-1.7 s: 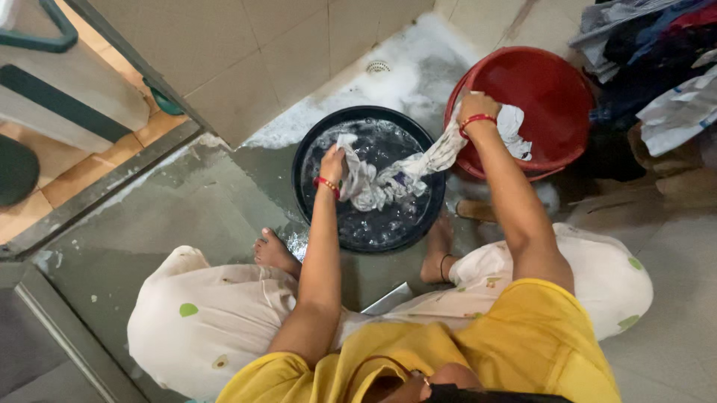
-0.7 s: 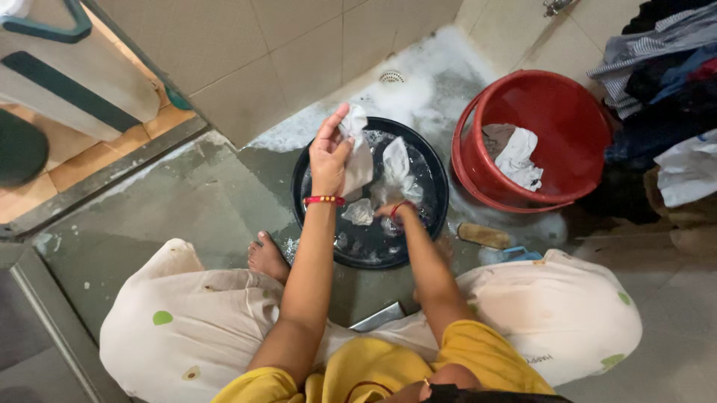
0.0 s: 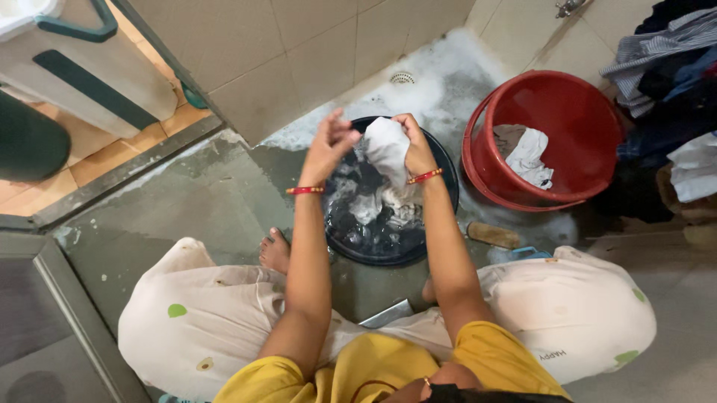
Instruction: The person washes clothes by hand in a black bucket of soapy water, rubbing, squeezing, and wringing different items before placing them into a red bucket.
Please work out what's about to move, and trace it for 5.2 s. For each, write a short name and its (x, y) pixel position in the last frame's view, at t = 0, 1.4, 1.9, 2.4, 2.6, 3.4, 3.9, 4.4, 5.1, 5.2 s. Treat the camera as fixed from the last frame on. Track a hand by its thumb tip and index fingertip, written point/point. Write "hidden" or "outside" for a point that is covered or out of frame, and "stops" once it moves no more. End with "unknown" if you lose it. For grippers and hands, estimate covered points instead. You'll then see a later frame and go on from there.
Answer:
white cloth with small dark spots: (387, 149) (372, 156) (376, 157) (397, 127) (387, 124) (358, 192) (355, 186) (358, 153) (351, 203) (351, 207)
left hand: (355, 137)/(341, 112) (343, 137)/(341, 138) (353, 133)/(346, 118) (351, 104)/(355, 91) (313, 105)/(315, 100) (321, 171)/(313, 175) (323, 166)/(315, 168) stops
right hand: (386, 140)/(391, 128) (389, 147)/(393, 143) (407, 140)/(404, 135) (447, 112)/(447, 104) (440, 135)/(442, 130) (352, 196)/(355, 193) (354, 191)/(356, 193) (373, 114)/(373, 116) (341, 182)/(346, 183) (337, 186)/(342, 186)

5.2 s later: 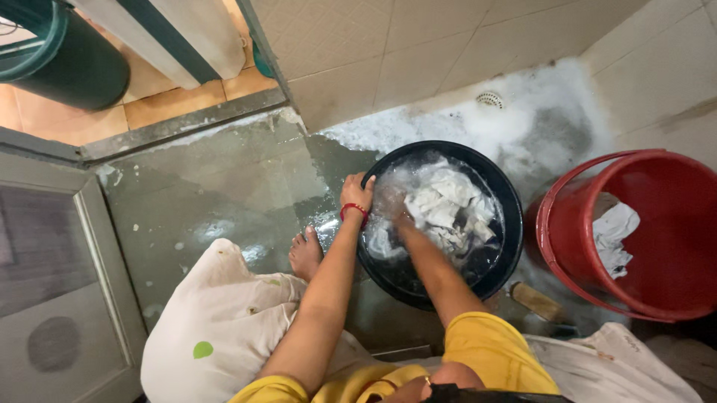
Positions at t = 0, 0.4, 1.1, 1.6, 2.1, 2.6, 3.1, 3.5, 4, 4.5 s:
white cloth with small dark spots: (387, 222) (390, 219) (427, 201) (408, 186) (398, 194) (411, 198) (485, 214) (428, 193) (416, 203) (426, 204)
left hand: (372, 178)/(366, 174) (372, 176)/(366, 172) (376, 173)/(370, 167) (374, 178)/(368, 173) (373, 177)/(366, 173) (382, 181)/(386, 172) (424, 178)/(428, 182) (417, 202)/(418, 186) (413, 232)/(403, 210) (418, 196)/(410, 194)
right hand: (379, 196)/(383, 197) (379, 207)/(383, 208) (466, 156)/(461, 150) (391, 196)/(392, 196) (388, 202)/(391, 205) (415, 181)/(418, 186) (541, 160)/(537, 161) (435, 192)/(438, 190) (423, 199)/(427, 197) (431, 188)/(433, 188)

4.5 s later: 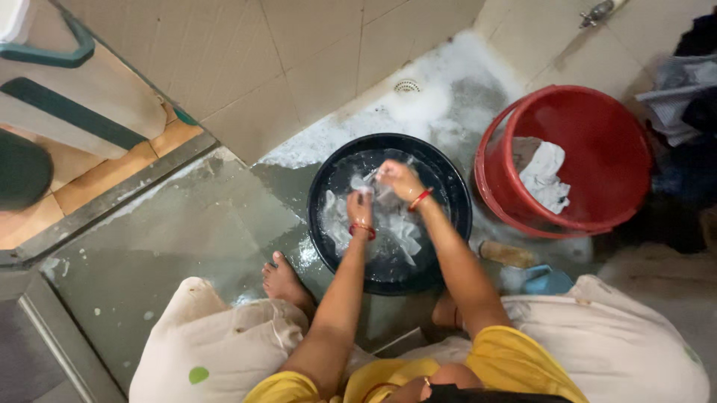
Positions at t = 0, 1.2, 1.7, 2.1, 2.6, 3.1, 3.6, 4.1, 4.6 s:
white cloth with small dark spots: (379, 193) (441, 196) (675, 127) outside outside hidden hidden hidden hidden
small white cloth: hidden (374, 209) (422, 212) (426, 219) (403, 203) (410, 213) (406, 207) (397, 187) (370, 204)
left hand: (371, 188)/(364, 189) (374, 181)/(357, 176) (401, 178)/(390, 169) (408, 181)/(411, 167) (382, 186)/(380, 176) (365, 200)/(359, 193) (356, 189)/(355, 187) (373, 168)/(372, 164) (349, 180)/(346, 180)
right hand: (375, 176)/(377, 175) (458, 135)/(456, 130) unknown

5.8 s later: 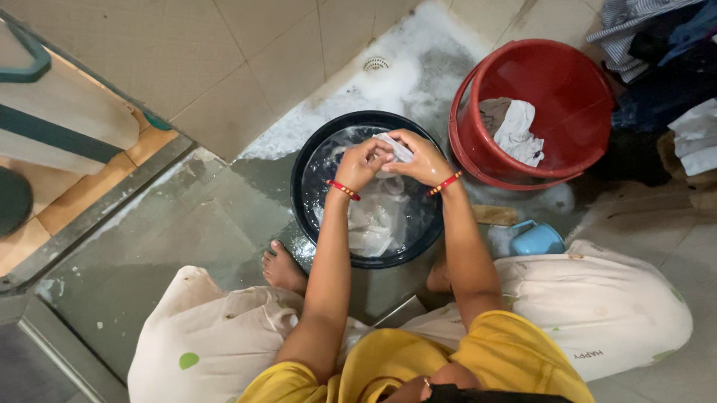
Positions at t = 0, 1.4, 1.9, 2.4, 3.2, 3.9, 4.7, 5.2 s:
small white cloth: (392, 149) (404, 170) hidden hidden outside hidden hidden hidden
plain cream cloth: (374, 226) (379, 216) (387, 220) (382, 206) (380, 184) (358, 150) (358, 187) (365, 196)
left hand: (391, 156)/(387, 150) (354, 196)/(347, 193) (369, 187)/(362, 183) (385, 155)/(375, 151) (407, 114)/(405, 104) (293, 107)/(285, 112) (349, 218)/(350, 216) (343, 224)/(341, 219)
right hand: (385, 171)/(385, 140) (424, 146)/(421, 144) unknown

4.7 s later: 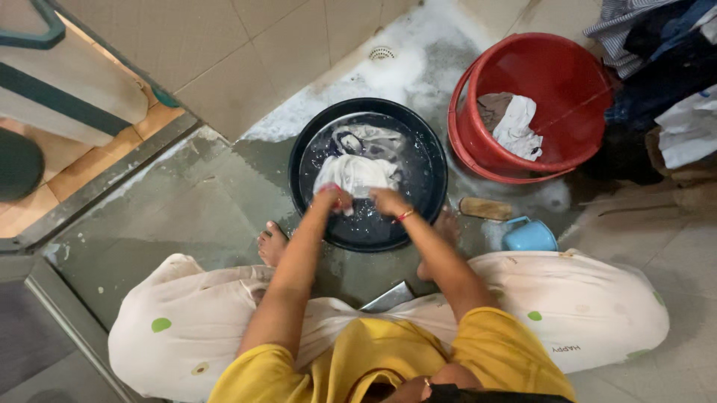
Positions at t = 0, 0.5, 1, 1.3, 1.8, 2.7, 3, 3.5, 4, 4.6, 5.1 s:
plain cream cloth: (356, 176) (363, 186) (376, 138) (379, 130) (368, 179) (396, 148) (387, 171) (386, 174) (392, 178) (412, 146) (435, 103)
left hand: (346, 205)/(347, 203) (340, 211)/(337, 206) (279, 96)/(273, 87) (284, 108)/(296, 93) (348, 219)/(347, 202) (362, 114)/(350, 104) (382, 123)/(381, 104) (350, 117)/(348, 108) (385, 122)/(401, 117) (405, 146)/(407, 129) (346, 95)/(354, 87)
right hand: (381, 203)/(372, 195) (394, 223)/(390, 218) (479, 101)/(475, 98) (487, 107)/(478, 94) (380, 223)/(379, 208) (432, 110)/(447, 83) (383, 149)/(385, 143) (361, 184)/(370, 184) (387, 140)/(387, 142) (425, 111)/(421, 103) (533, 31)/(543, 2)

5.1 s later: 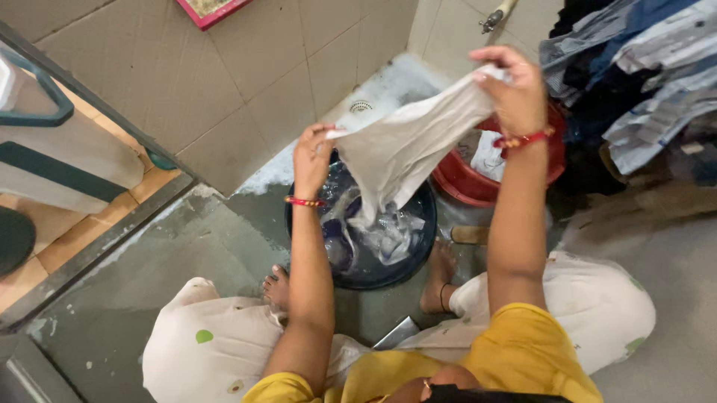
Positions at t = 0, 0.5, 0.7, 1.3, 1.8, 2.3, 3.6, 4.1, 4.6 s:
plain cream cloth: (406, 140) (354, 194) (355, 218) (353, 213) (355, 185) (366, 165) hidden (614, 84) (614, 84)
white cloth with purple pattern: (375, 233) (375, 233) (375, 233) (375, 233) (375, 233) (375, 233) (356, 205) (357, 204) (354, 211)
left hand: (329, 141)/(335, 134) (329, 183)/(327, 179) (346, 207)/(345, 199) (337, 198)/(336, 184) (309, 185)/(305, 184) (380, 147)/(368, 127) (360, 210)/(356, 205) (344, 216)/(333, 206) (378, 201)/(365, 185)
right hand: (473, 79)/(475, 58) (371, 163)/(372, 163) (361, 196)/(361, 189) (362, 200)/(360, 193) (390, 149)/(384, 142) (370, 143)/(357, 137) unknown

